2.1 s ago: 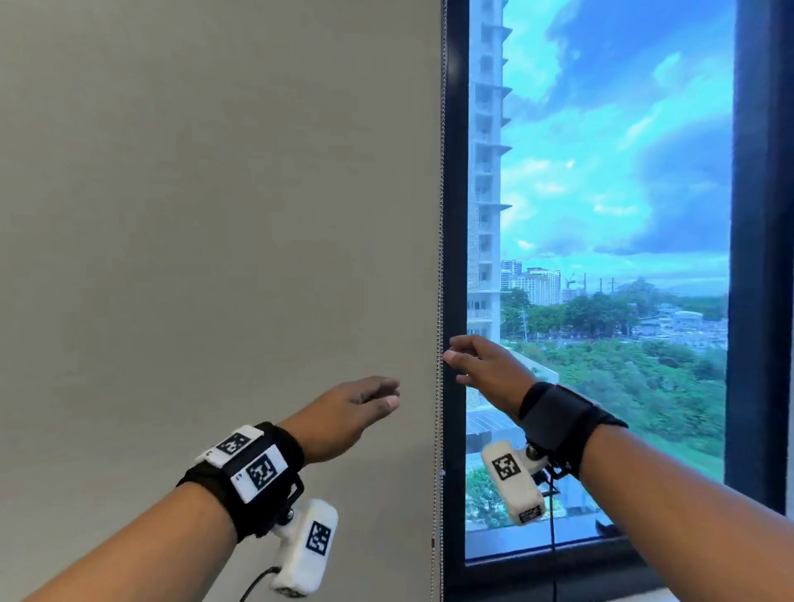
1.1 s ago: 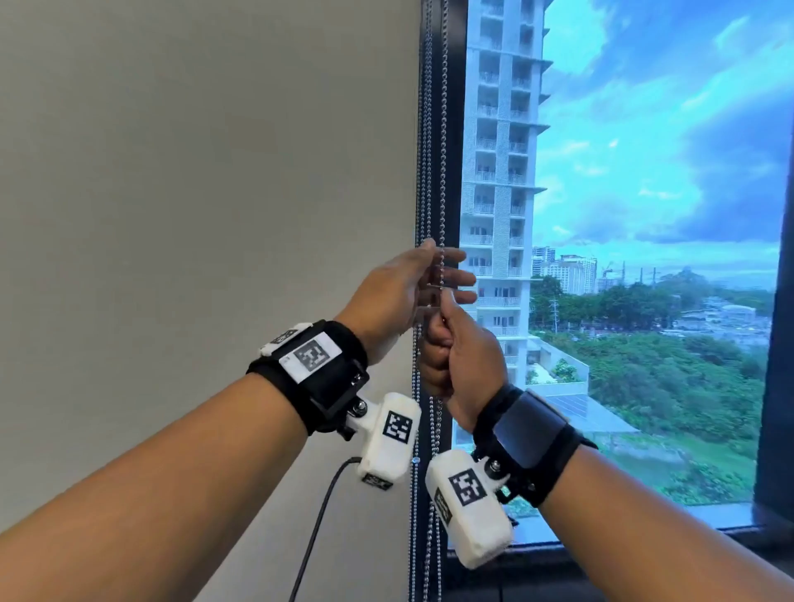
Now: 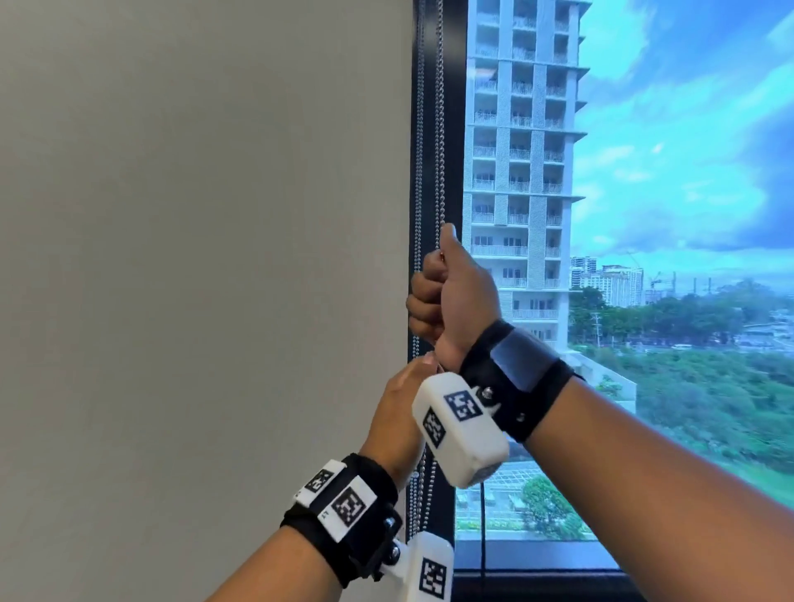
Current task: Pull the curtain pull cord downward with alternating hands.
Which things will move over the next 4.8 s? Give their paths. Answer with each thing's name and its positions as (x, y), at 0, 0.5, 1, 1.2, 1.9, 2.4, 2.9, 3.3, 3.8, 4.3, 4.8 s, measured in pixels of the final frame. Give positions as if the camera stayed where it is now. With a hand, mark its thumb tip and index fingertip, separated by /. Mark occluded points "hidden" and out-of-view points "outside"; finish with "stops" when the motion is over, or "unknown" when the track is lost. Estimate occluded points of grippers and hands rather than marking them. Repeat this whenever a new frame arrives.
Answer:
metal bead pull cord: (443, 226) (436, 284) (429, 267) (434, 267) (457, 239) (416, 289) (451, 287) (446, 270) (437, 291) (435, 310) (435, 256)
beige roller blind: (205, 292) (199, 277) (200, 269) (202, 266) (193, 290) (193, 342) (201, 328) (204, 318) (200, 295) (197, 290) (199, 275)
left hand: (434, 362)/(442, 390) (422, 239)/(460, 264) (436, 288)/(430, 312) (436, 288)/(421, 320) (405, 296)/(435, 317) (418, 269)/(410, 303) (454, 347)/(455, 383) (419, 296)/(442, 332) (434, 291)/(439, 304) (432, 331)/(424, 349) (398, 314)/(417, 339)
right hand: (449, 227)/(453, 282) (442, 294)/(453, 351) (456, 264)/(427, 288) (451, 205)/(410, 234) (464, 237)/(473, 291) (420, 366)/(418, 400) (455, 232)/(442, 272) (450, 257)/(465, 309) (419, 343)/(447, 361) (434, 263)/(419, 276) (444, 237)/(447, 301)

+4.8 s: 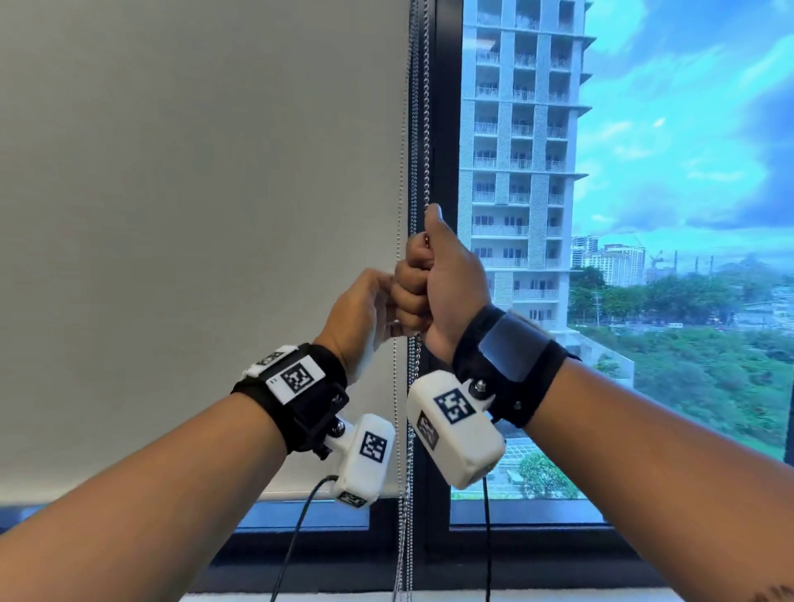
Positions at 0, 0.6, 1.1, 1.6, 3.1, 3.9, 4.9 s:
metal bead pull cord: (427, 223) (414, 232) (442, 210) (450, 199) (439, 166) (423, 226) (416, 143)
beige roller blind: (202, 251) (212, 234) (209, 218) (206, 192) (185, 132) (194, 107) (186, 86)
left hand: (393, 280)/(411, 303) (412, 231)/(406, 255) (439, 281)/(433, 299) (417, 242)/(449, 268) (434, 291)/(444, 306) (429, 185)/(451, 207) (424, 278)/(435, 293)
right hand: (435, 206)/(437, 265) (425, 333)/(405, 333) (446, 142)/(443, 194) (459, 191)/(462, 245) (445, 169)/(448, 220) (424, 257)/(439, 291) (417, 133)/(419, 193)

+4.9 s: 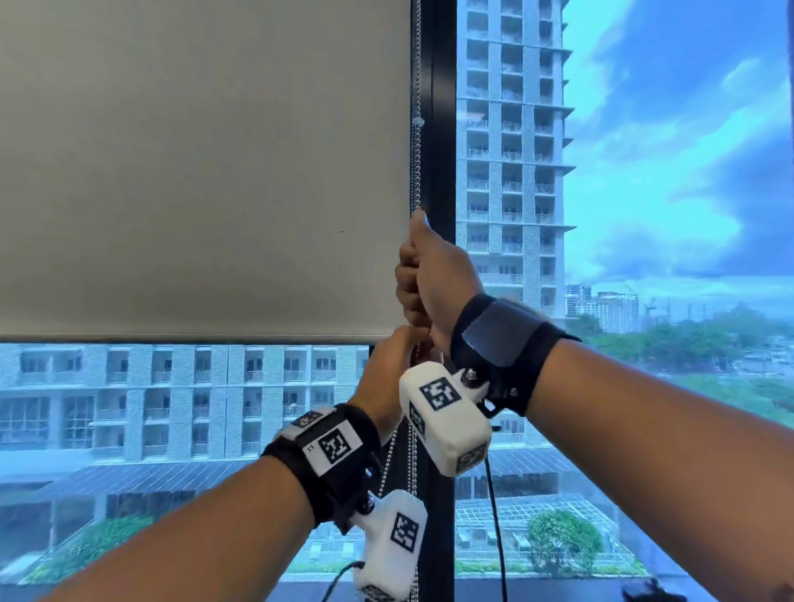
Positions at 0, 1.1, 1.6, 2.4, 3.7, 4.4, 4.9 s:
metal bead pull cord: (418, 217) (410, 240) (441, 243) (445, 205) (447, 148) (426, 212) (418, 209)
beige roller blind: (205, 170) (218, 141) (208, 135) (199, 89) (181, 24) outside outside
left hand: (426, 344)/(437, 361) (409, 237)/(396, 272) (443, 269)/(438, 301) (413, 181)/(450, 212) (457, 271)/(465, 280) (421, 177)/(449, 208) (419, 208)/(414, 236)
right hand: (419, 209)/(421, 264) (405, 360)/(388, 360) (445, 158)/(430, 197) (453, 193)/(458, 246) (445, 138)/(446, 179) (426, 218)/(440, 268) (430, 316)/(409, 301)

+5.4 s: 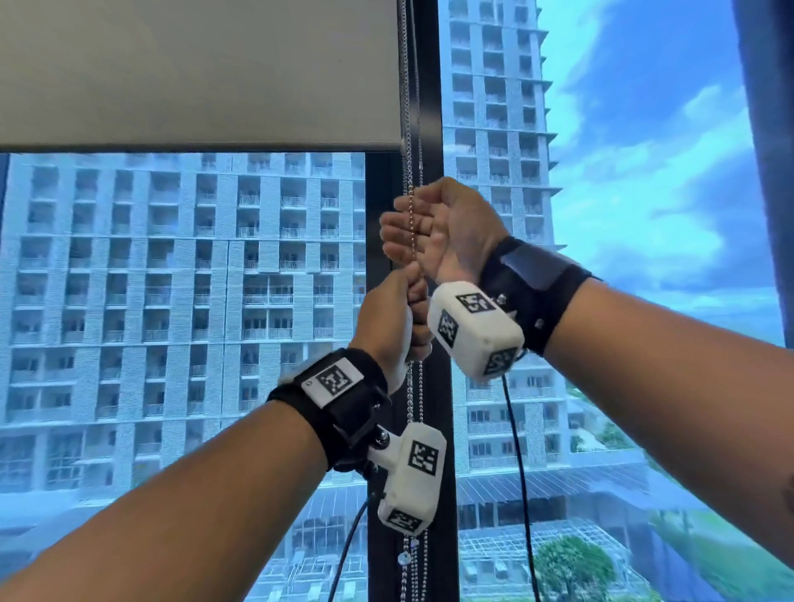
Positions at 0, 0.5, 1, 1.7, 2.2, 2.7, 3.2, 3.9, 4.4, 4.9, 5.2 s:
metal bead pull cord: (412, 254) (416, 223) (406, 256) (420, 254) (429, 194) (422, 219) (411, 221) (431, 168) (427, 193) (411, 212) (402, 189)
beige roller blind: (200, 74) (203, 71) (186, 47) (169, 5) outside outside outside outside outside outside outside
left hand: (419, 268)/(414, 290) (390, 309)/(410, 321) (395, 227)/(421, 244) (429, 270)/(442, 285) (397, 262)/(428, 292) (417, 186)/(437, 205) (414, 239)/(414, 249) (448, 271)/(450, 286) (394, 201)/(428, 246) (412, 184)/(438, 200) (401, 198)/(406, 217)
right hand: (416, 204)/(404, 210) (412, 213)/(426, 251) (402, 263)/(416, 302) (422, 192)/(409, 219) (424, 194)/(436, 234) (414, 257)/(443, 273) (404, 331)/(406, 356) (428, 172)/(435, 197) (423, 209)/(430, 227) (408, 236)/(421, 262) (403, 312)/(397, 329)

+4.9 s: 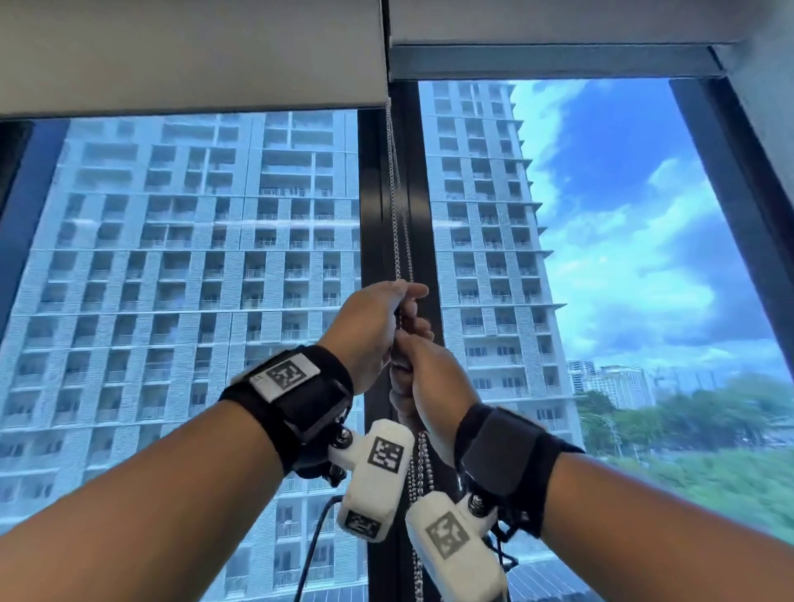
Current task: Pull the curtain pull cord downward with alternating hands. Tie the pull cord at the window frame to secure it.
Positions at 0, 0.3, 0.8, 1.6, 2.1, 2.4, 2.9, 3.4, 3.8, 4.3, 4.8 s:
metal bead pull cord: (399, 310) (390, 289) (410, 262) (396, 255) (402, 271) (402, 281) (392, 314) (382, 470) (378, 489) (369, 575) outside
beige roller blind: (192, 57) (175, 42) (175, 41) (157, 9) outside outside (148, 42) hidden hidden hidden hidden
left hand: (400, 283)/(426, 296) (390, 296)/(395, 317) (421, 330)/(434, 354) (388, 247)/(412, 277) (402, 271)/(421, 284) (400, 284)/(420, 296) (396, 313)/(410, 322) (378, 440)/(385, 452) (385, 486)/(388, 501) (371, 507)/(384, 527) outside
right hand: (398, 333)/(411, 361) (396, 411)/(390, 429) (417, 224)/(408, 252) (399, 259)/(387, 302) (407, 277)/(395, 314) (402, 291)/(394, 324) (398, 316)/(380, 344) (383, 490)/(407, 522) (365, 515)/(376, 541) outside (382, 571)/(365, 570)

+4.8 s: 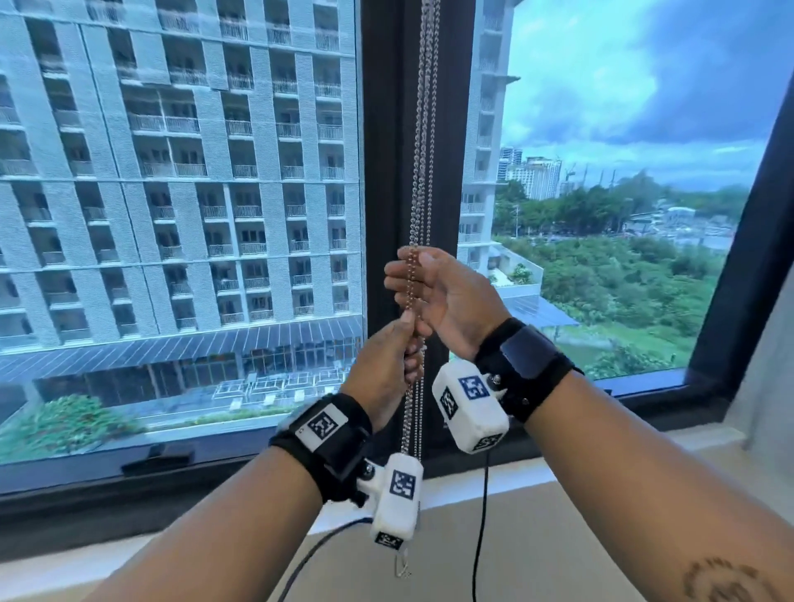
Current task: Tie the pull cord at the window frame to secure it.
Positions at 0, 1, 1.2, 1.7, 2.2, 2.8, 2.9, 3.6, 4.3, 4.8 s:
metal bead pull cord: (411, 298) (439, 336) (448, 321) (486, 312) (392, 254) (336, 276) (335, 276) (375, 289) (394, 312) (400, 328)
left hand: (408, 306)/(426, 330) (423, 391)/(424, 404) (465, 386)/(446, 396) (470, 304)/(438, 327) (338, 277)/(356, 254) (319, 307)/(314, 304) (326, 301)/(330, 292) (396, 344)/(361, 344) (415, 366)/(411, 350) (393, 336)/(379, 352)
right hand: (421, 262)/(401, 261) (439, 371)/(424, 371) (450, 382)/(442, 391) (517, 305)/(526, 321) (446, 241)/(450, 263) (375, 244)/(374, 272) (359, 258)/(360, 285) (377, 258)/(381, 278) (377, 334)/(370, 302) (396, 326)/(393, 313)

